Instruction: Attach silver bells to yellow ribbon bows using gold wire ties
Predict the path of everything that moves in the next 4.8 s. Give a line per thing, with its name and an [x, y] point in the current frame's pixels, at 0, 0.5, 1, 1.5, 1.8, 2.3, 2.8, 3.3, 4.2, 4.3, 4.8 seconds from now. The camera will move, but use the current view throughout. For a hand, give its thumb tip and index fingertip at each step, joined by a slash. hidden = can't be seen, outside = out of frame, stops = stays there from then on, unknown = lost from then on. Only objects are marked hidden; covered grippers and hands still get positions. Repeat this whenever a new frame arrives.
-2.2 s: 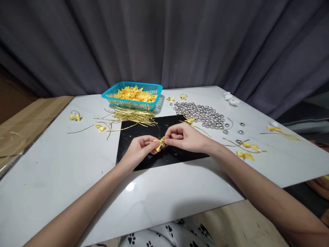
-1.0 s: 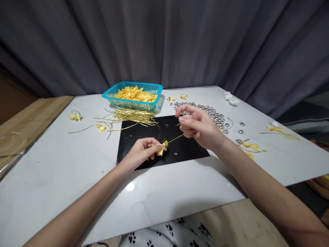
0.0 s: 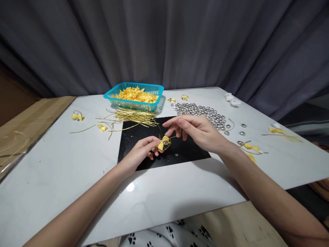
yellow ribbon bow with silver bell and gold wire tie: [164, 143] [163, 141] [161, 140] [158, 146] [158, 148] [159, 141] [164, 133] [168, 132] [166, 144] stops
left hand: [162, 140]/[161, 147] [162, 138]/[160, 145] [160, 136]/[158, 142] [160, 138]/[160, 142] [158, 136]/[158, 137] [164, 148]/[166, 149] [156, 135]/[154, 133] [164, 141]/[162, 147] [167, 147]/[162, 139] [167, 146]/[162, 137] [164, 141]/[162, 139]
right hand: [176, 118]/[163, 126] [179, 109]/[173, 125] [160, 139]/[167, 143] [163, 137]/[166, 140] [160, 145]/[160, 145] [156, 141]/[163, 146] [165, 131]/[170, 136] [169, 129]/[174, 133] [164, 140]/[171, 143] stops

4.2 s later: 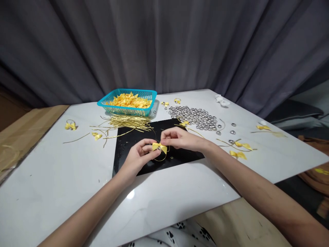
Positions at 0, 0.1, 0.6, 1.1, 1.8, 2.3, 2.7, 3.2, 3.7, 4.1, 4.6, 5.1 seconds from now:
yellow ribbon bow with silver bell and gold wire tie: [159, 148] [160, 148] [159, 148] [156, 146] [156, 146] [154, 137] [158, 151] [156, 145] stops
left hand: [161, 150]/[156, 143] [161, 150]/[156, 142] [158, 145]/[156, 143] [153, 142]/[152, 143] [152, 140]/[151, 145] [147, 142]/[148, 141] [158, 146]/[158, 141] [157, 145]/[158, 141] [154, 145]/[158, 141] stops
right hand: [158, 144]/[165, 146] [158, 144]/[165, 146] [157, 146]/[164, 145] [159, 150]/[166, 148] [155, 143]/[162, 144] [155, 133]/[160, 137] [149, 145]/[156, 145] [166, 121]/[159, 126] [171, 119]/[162, 122] [164, 132]/[158, 123] [170, 132]/[162, 122] [159, 140]/[157, 138]

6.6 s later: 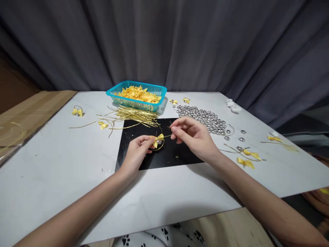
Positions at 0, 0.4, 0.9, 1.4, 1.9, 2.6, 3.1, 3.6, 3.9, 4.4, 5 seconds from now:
left hand: [158, 138]/[157, 139] [161, 140]/[159, 138] [162, 139]/[161, 138] [161, 139]/[159, 140] [159, 139]/[157, 139] [155, 135]/[154, 135] [158, 137]/[157, 137] [160, 137]/[159, 139] [160, 137]/[160, 136] [159, 134]/[158, 134] [155, 129]/[153, 131]
right hand: [170, 129]/[171, 129] [161, 140]/[159, 139] [158, 141]/[163, 141] [157, 144]/[160, 142] [158, 140]/[160, 144] [154, 147]/[157, 147] [157, 140]/[159, 142] [162, 136]/[165, 139] [166, 132]/[168, 134] [161, 135]/[161, 141] [162, 134]/[164, 137]

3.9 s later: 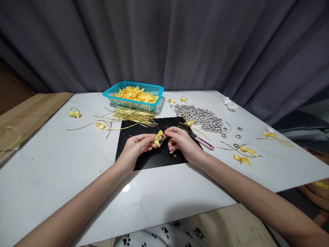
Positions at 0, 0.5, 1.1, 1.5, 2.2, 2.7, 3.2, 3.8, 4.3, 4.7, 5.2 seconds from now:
yellow ribbon bow with silver bell and gold wire tie: [159, 139] [156, 139] [154, 135] [156, 136] [154, 139] [157, 141] [160, 142] [162, 146] [160, 139] [153, 135] [156, 136]
left hand: [157, 136]/[158, 136] [156, 133]/[156, 134] [152, 129]/[150, 131] [155, 130]/[153, 133] [154, 132]/[153, 136] [158, 134]/[157, 137] [160, 136]/[159, 141] [163, 139]/[160, 146] [158, 135]/[156, 140] [151, 132]/[150, 136] [152, 132]/[151, 136]
right hand: [163, 132]/[166, 134] [158, 135]/[158, 141] [159, 133]/[161, 136] [162, 133]/[163, 134] [162, 139]/[158, 138] [159, 139]/[162, 140] [164, 140]/[166, 142] [164, 143]/[168, 144] [161, 133]/[165, 132] [169, 136]/[171, 141] [183, 142]/[175, 135]

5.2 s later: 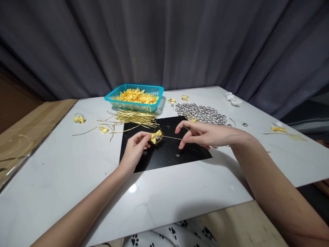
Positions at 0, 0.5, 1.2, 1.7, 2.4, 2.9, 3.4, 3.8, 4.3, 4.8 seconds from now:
left hand: [153, 134]/[152, 137] [155, 136]/[155, 139] [155, 136]/[155, 140] [155, 136]/[155, 139] [159, 139]/[159, 137] [158, 138]/[158, 137] [159, 139]/[158, 138] stops
right hand: [184, 141]/[177, 135] [179, 146]/[178, 146] [174, 144]/[162, 134] [171, 135]/[168, 135] [163, 134]/[161, 131] [163, 140]/[160, 141] [161, 145]/[159, 146] [162, 143]/[160, 145] [161, 144]/[159, 145] [158, 143]/[163, 136]

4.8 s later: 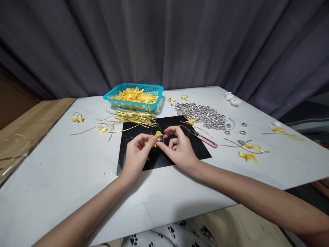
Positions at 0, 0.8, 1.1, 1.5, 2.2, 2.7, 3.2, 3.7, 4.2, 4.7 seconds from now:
yellow ribbon bow with silver bell and gold wire tie: [158, 137] [155, 139] [153, 138] [154, 139] [157, 141] [161, 149] [166, 151] stops
left hand: [158, 137]/[156, 139] [155, 135]/[154, 139] [153, 134]/[151, 138] [154, 134]/[152, 138] [157, 138]/[156, 141] [164, 146]/[164, 149] [167, 151]/[167, 153] [164, 146]/[164, 149] stops
right hand: [158, 143]/[162, 136] [154, 145]/[159, 143] [158, 139]/[159, 144] [161, 137]/[160, 139] [160, 138]/[161, 141] [164, 141]/[163, 143] [162, 141]/[165, 144] [163, 137]/[166, 142] [163, 141]/[164, 143] [163, 142]/[167, 143]

